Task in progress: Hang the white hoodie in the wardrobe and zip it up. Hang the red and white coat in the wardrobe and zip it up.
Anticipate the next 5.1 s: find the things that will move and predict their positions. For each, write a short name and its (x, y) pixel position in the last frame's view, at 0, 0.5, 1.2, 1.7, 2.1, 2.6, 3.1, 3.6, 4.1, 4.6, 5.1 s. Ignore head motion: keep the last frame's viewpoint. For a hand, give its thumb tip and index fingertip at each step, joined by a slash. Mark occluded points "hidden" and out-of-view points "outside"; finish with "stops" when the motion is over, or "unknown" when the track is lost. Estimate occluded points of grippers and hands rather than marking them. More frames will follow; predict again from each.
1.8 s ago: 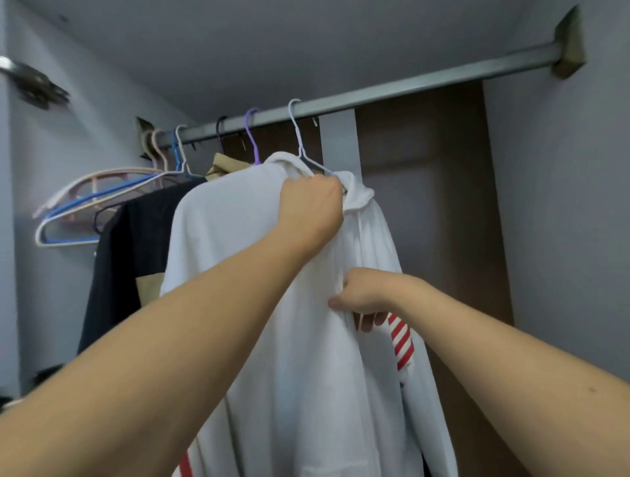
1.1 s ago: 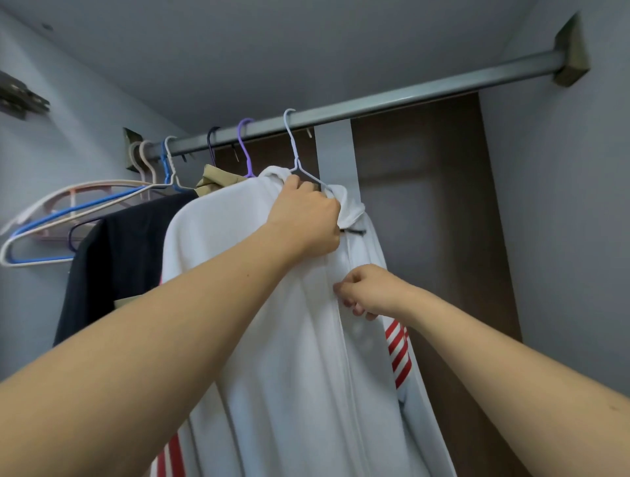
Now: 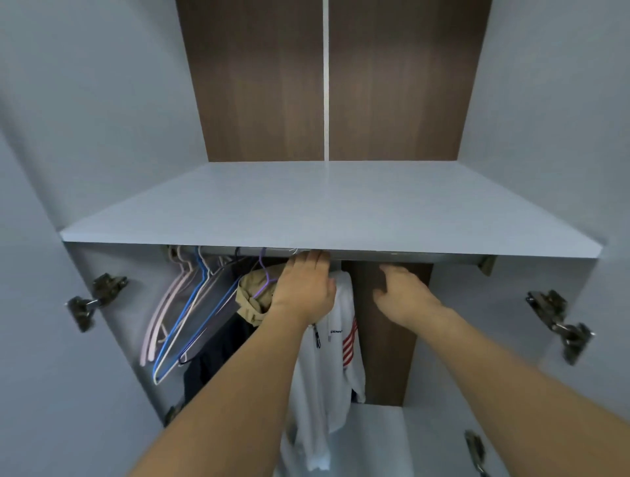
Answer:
left hand: (332, 275)/(327, 256) (355, 311)/(361, 288) unknown
right hand: (376, 289)/(383, 262) (434, 344)/(458, 306) unknown

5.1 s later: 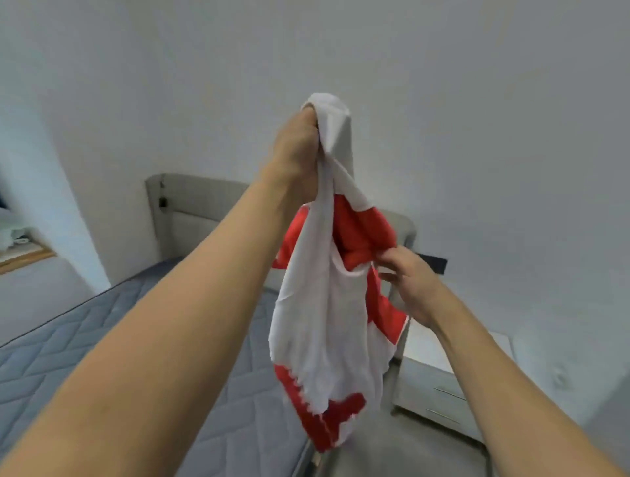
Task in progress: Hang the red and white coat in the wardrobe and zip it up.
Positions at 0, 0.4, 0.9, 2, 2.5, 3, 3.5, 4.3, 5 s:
red and white coat: (330, 295) (537, 276) outside outside hidden hidden hidden hidden hidden
left hand: (331, 117)/(341, 127) (598, 126)/(602, 128) outside outside outside outside outside outside unknown
right hand: (370, 254)/(365, 249) (505, 312)/(514, 302) outside unknown

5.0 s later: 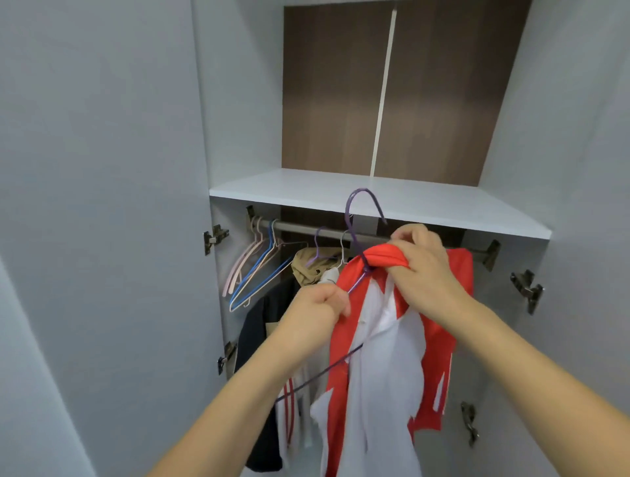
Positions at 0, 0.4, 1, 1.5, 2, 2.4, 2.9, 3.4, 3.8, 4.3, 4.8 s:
red and white coat: (389, 364) (399, 349) (401, 367) (372, 360) (370, 378) (368, 360) (356, 310) (361, 329) (362, 346) (356, 351) (350, 334)
dark purple hanger: (359, 280) (389, 230) (425, 255) (381, 262) (379, 280) (367, 275) (368, 246) (380, 265) (382, 259) (382, 259) hidden
left hand: (339, 301)/(348, 318) (326, 335)/(330, 327) (305, 335)/(313, 324) (353, 264)/(358, 257) (355, 296)/(345, 301) (352, 288)/(351, 291) (355, 260)/(352, 261) (362, 277)/(364, 269) (373, 299)/(373, 288) (359, 337)/(363, 321) (347, 415)/(346, 414)
right hand: (385, 257)/(373, 255) (419, 210)/(430, 242) (454, 237)/(472, 267) (406, 249)/(412, 273) (405, 269)/(399, 285) (389, 286)/(393, 292) (387, 259)/(384, 266) (381, 286)/(380, 288) (380, 299)/(383, 297) (376, 329)/(391, 320) (375, 379)/(374, 380)

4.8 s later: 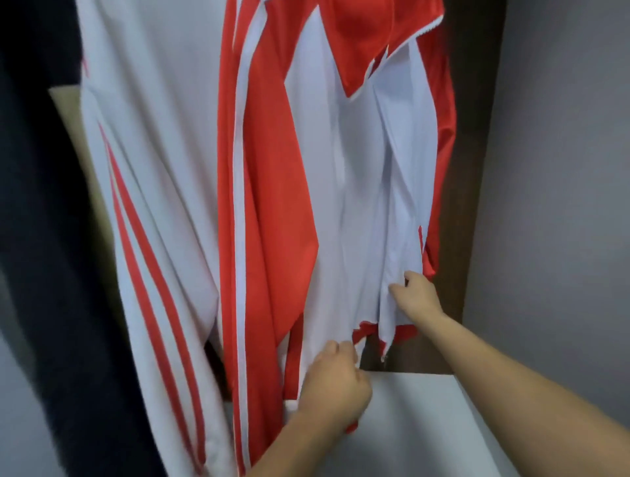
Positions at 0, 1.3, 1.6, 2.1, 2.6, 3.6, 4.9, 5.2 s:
red and white coat: (330, 197) (320, 296) (323, 316) (322, 318) (324, 327) (321, 330) (327, 326) (321, 325)
left hand: (353, 364)/(351, 365) (385, 455)/(377, 433) (363, 435)/(361, 435) (371, 396)/(365, 412) (373, 399)/(365, 405) (366, 398)/(367, 406) (378, 423)/(359, 470) (384, 426)/(370, 434)
right hand: (396, 286)/(396, 289) (414, 441)/(414, 440) (413, 428)/(414, 430) (392, 415)/(387, 417) (384, 414)/(378, 417) (385, 414)/(378, 416) (387, 409)/(387, 419) (379, 408)/(390, 425)

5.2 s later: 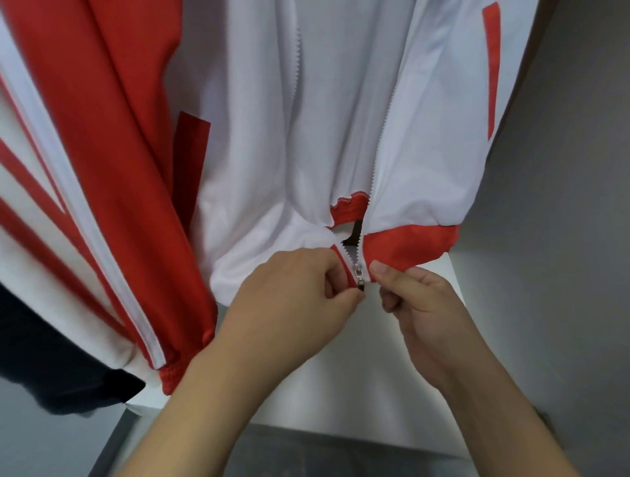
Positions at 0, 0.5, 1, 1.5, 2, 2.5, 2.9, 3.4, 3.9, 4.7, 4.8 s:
red and white coat: (285, 148) (283, 147) (286, 144) (284, 137) (298, 118) outside outside hidden hidden hidden hidden
left hand: (367, 286)/(347, 294) (365, 290)/(350, 289) (335, 251)/(333, 266) (296, 224)/(297, 233) (348, 224)/(347, 246) (378, 47)/(378, 58) outside unknown
right hand: (364, 264)/(376, 286) (379, 264)/(378, 288) (373, 262)/(380, 298) (356, 280)/(355, 278) (350, 283)/(363, 257) (376, 269)/(409, 278) (404, 165)/(407, 172) outside unknown

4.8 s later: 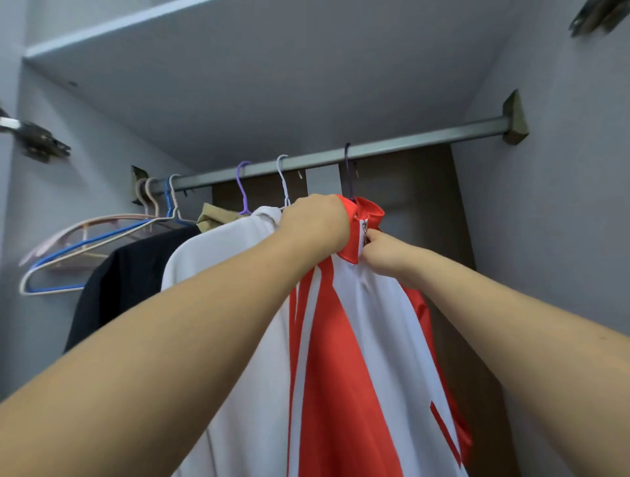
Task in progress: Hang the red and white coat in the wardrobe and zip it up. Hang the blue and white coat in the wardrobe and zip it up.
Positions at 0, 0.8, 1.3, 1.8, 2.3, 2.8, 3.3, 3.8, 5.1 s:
red and white coat: (364, 359) (327, 287) (306, 97) (306, 97) (306, 97) (306, 97) hidden hidden hidden
dark purple hanger: (350, 187) (322, 147) (306, 73) (306, 73) (306, 73) hidden hidden hidden hidden
left hand: (323, 225)/(326, 223) (346, 180)/(332, 169) (368, 87)/(361, 93) outside unknown
right hand: (360, 257)/(356, 252) (364, 225)/(368, 216) (380, 104)/(389, 119) outside unknown

